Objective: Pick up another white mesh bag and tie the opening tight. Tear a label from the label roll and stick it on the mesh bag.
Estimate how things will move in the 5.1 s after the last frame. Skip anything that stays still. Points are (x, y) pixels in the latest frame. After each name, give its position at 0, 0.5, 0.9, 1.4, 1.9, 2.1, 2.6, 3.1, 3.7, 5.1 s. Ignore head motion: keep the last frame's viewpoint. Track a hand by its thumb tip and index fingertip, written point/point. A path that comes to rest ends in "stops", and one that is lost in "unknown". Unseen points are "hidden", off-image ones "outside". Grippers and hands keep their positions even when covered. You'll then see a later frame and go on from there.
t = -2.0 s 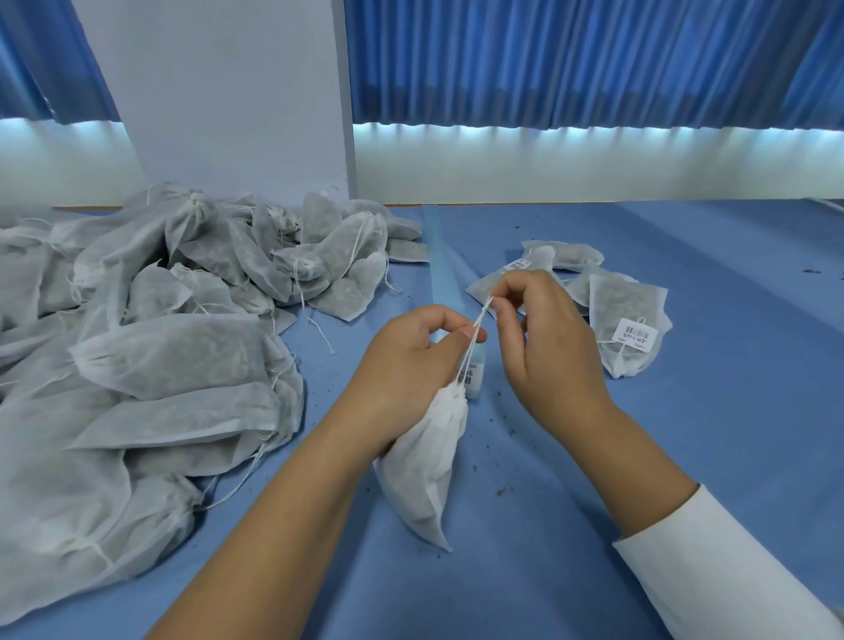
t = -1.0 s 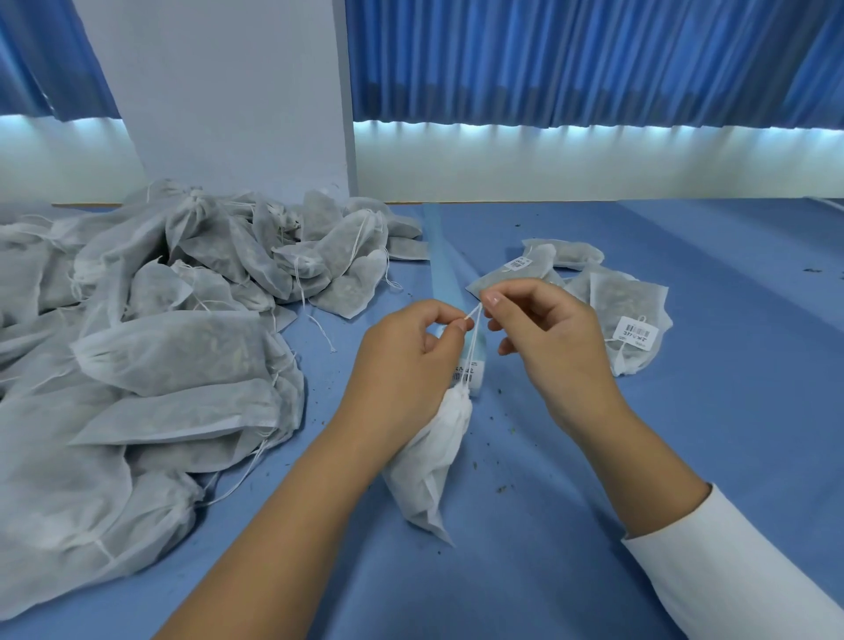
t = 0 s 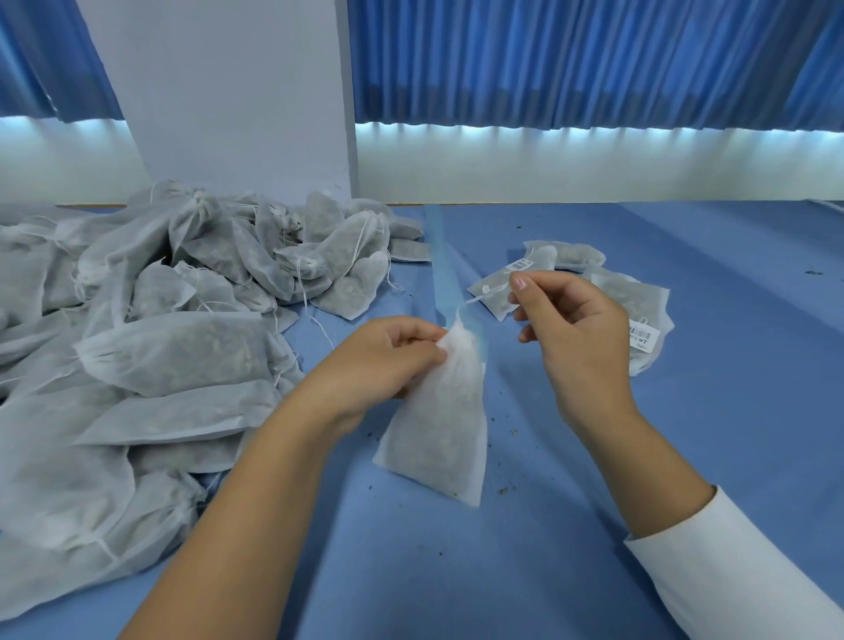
white mesh drawstring bag: (438, 420) (408, 353) (437, 360) (442, 360) (456, 350) (453, 353) (402, 336) (419, 352) (435, 369) (423, 358)
left hand: (439, 354)/(455, 347) (380, 306)/(386, 297) (406, 308)/(419, 305) (400, 285)/(417, 297) (464, 305)/(471, 322) (452, 311)/(459, 323) (387, 307)/(395, 308) (413, 326)/(444, 314) (433, 340)/(440, 349) (411, 324)/(405, 339)
right hand: (520, 280)/(514, 280) (434, 353)/(430, 351) (451, 327)/(447, 322) (454, 330)/(451, 327) (471, 320)/(467, 312) (461, 327)/(456, 319) (492, 324)/(483, 315) (464, 360)/(454, 327) (473, 340)/(459, 320) (460, 353)/(448, 324)

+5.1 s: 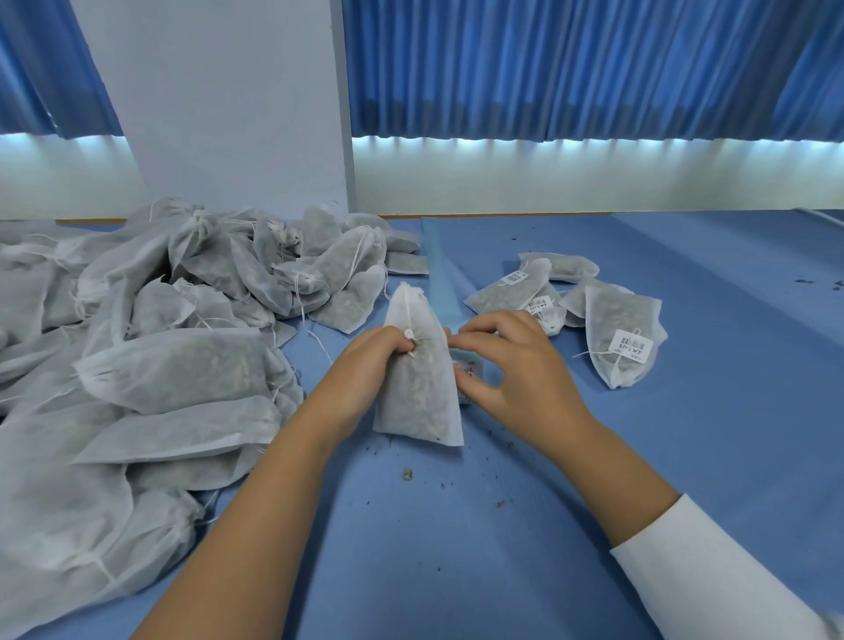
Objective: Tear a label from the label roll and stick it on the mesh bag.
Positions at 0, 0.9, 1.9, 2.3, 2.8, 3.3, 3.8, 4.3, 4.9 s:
white mesh drawstring bag: (419, 372) (418, 372) (441, 378) (444, 384) (451, 388) (451, 387) (448, 385) (443, 380) (424, 354)
white barcode label: (464, 371) (464, 371) (474, 356) hidden hidden hidden hidden (491, 321) (508, 321)
left hand: (408, 338)/(401, 354) (410, 343)/(416, 353) (427, 346)/(451, 312) (434, 349)/(458, 366) (440, 352)/(449, 375) (442, 343)/(454, 377) (441, 344)/(453, 358) (431, 355)/(450, 355) (409, 329)/(417, 333)
right hand: (456, 367)/(444, 338) (450, 380)/(444, 360) (463, 362)/(461, 337) (469, 355)/(461, 339) (471, 349)/(472, 342) (473, 350)/(475, 348) (477, 364)/(482, 364) (505, 328)/(511, 325) (506, 316)/(502, 311)

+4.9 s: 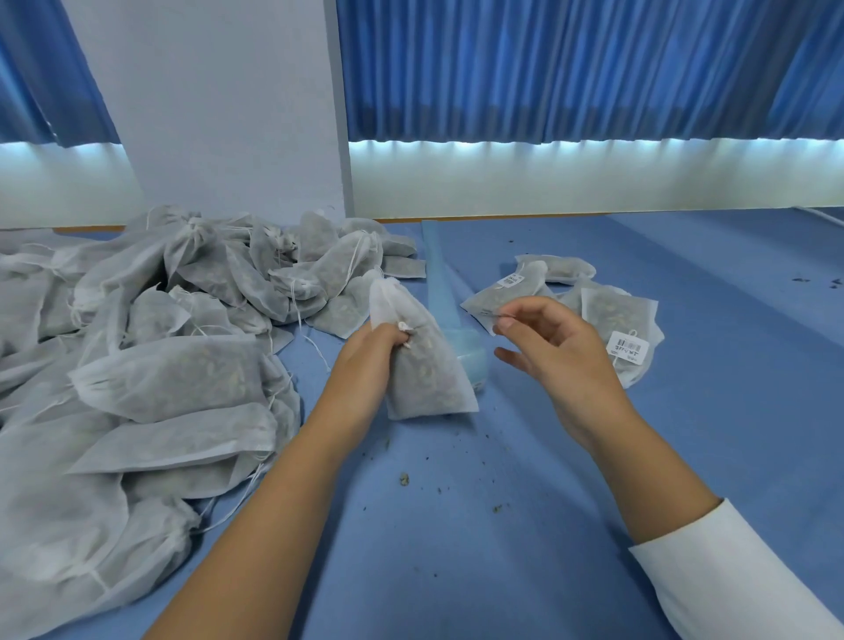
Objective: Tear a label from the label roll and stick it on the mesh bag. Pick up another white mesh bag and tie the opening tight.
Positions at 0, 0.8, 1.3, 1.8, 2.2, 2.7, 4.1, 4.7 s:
white mesh drawstring bag: (419, 359) (452, 374) (434, 360) (445, 378) (449, 384) (449, 370) (500, 284) (554, 268)
white barcode label: (497, 326) (490, 262) (474, 311) (455, 347) (455, 355) (453, 345) (516, 265) hidden
left hand: (403, 334)/(412, 337) (472, 383)/(453, 360) (443, 357)/(427, 345) (459, 379)/(442, 361) (472, 376)/(456, 366) (436, 323)/(455, 341) (367, 323)/(366, 329) (326, 342)/(304, 312)
right hand: (501, 320)/(496, 314) (459, 338)/(496, 269) (485, 317)/(481, 314) (462, 347)/(476, 305) (456, 353)/(479, 315) (463, 333)/(470, 326) (517, 314)/(512, 291) (499, 343)/(486, 325)

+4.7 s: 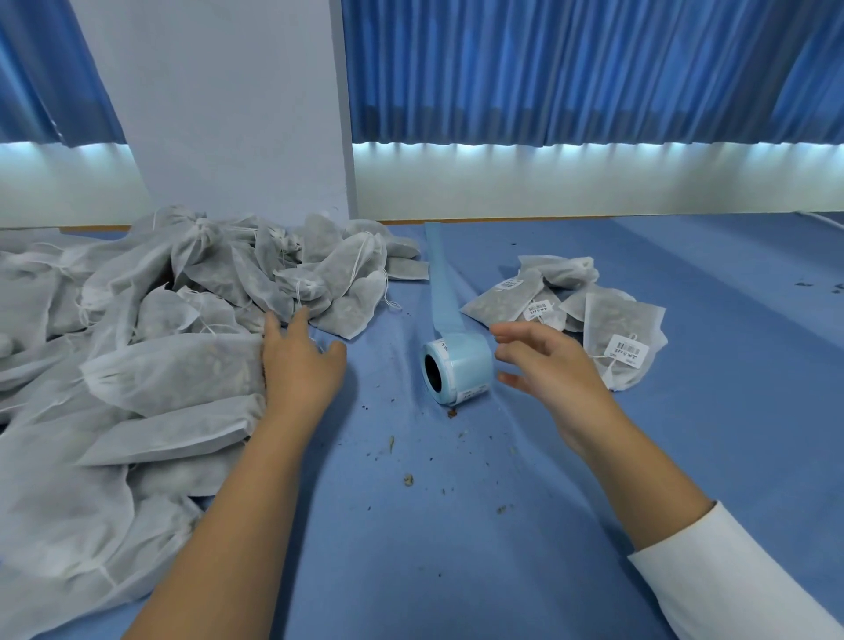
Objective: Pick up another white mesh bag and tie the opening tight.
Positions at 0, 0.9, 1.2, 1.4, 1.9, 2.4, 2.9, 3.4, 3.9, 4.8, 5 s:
white mesh drawstring bag: (262, 285) (262, 285) (271, 264) (310, 281) (393, 300) (398, 321) (423, 355) (424, 392) (421, 409) (419, 419) (422, 421)
left hand: (331, 343)/(309, 313) (317, 323)/(276, 295) (289, 289)/(271, 274) (285, 275)/(265, 281) (366, 303)/(361, 311) (371, 318)/(379, 321) (425, 333)/(434, 316) (455, 361)/(451, 380) (459, 329)/(474, 320) (436, 337)/(446, 367) (437, 338)/(452, 367)
right hand: (503, 345)/(491, 327) (497, 351)/(483, 336) (496, 350)/(482, 336) (495, 351)/(482, 336) (484, 348)/(480, 321) (467, 347)/(460, 355) (462, 349)/(457, 362) (466, 348)/(460, 355) (459, 348)/(452, 342) (473, 341)/(480, 325) (451, 364)/(458, 352)

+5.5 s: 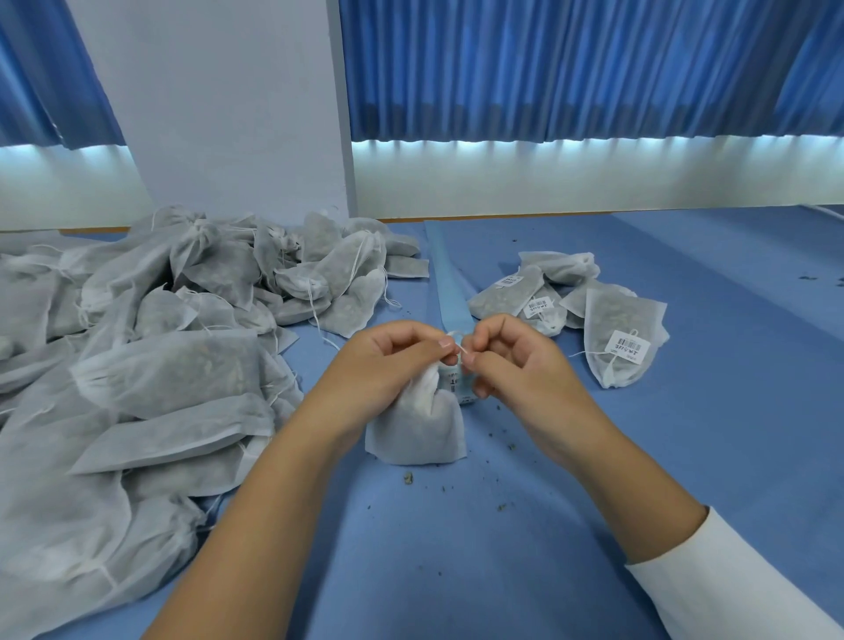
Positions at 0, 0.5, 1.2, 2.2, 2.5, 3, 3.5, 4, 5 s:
white mesh drawstring bag: (418, 422) (417, 424) (416, 429) (422, 426) (425, 425) (414, 442) (407, 474) (420, 492) (420, 479)
left hand: (450, 341)/(458, 355) (452, 344)/(450, 365) (441, 339)/(443, 370) (451, 348)/(451, 372) (443, 338)/(452, 365) (447, 355)/(450, 347) (458, 352)/(460, 365) (476, 353)/(479, 367) (447, 347)/(453, 359)
right hand: (460, 358)/(470, 352) (460, 356)/(473, 339) (455, 365)/(447, 355) (457, 358)/(451, 354) (458, 349)/(455, 347) (465, 344)/(459, 340) (482, 329)/(480, 325) (513, 308)/(504, 303) (505, 323)/(514, 319)

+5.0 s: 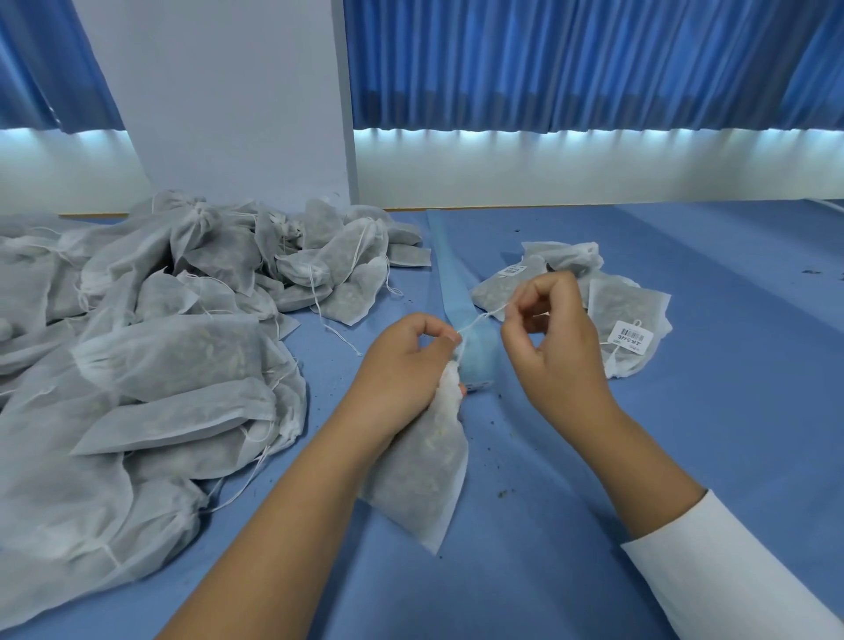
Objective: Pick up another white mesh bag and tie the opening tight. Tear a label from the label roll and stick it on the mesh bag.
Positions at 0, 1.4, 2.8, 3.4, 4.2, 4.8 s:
white mesh drawstring bag: (422, 465) (404, 372) (439, 363) (440, 322) (381, 330) (414, 350)
light blue label roll: (475, 360) (475, 360) (475, 360) (466, 358) (457, 356) (458, 350)
left hand: (450, 333)/(457, 346) (333, 289)/(335, 283) (425, 308)/(434, 319) (453, 309)/(449, 307) (369, 298)/(374, 308) (405, 319)/(418, 327)
right hand: (509, 311)/(519, 306) (419, 373)/(441, 376) (472, 329)/(491, 332) (464, 333)/(479, 330) (463, 377)/(452, 330) (463, 353)/(468, 310)

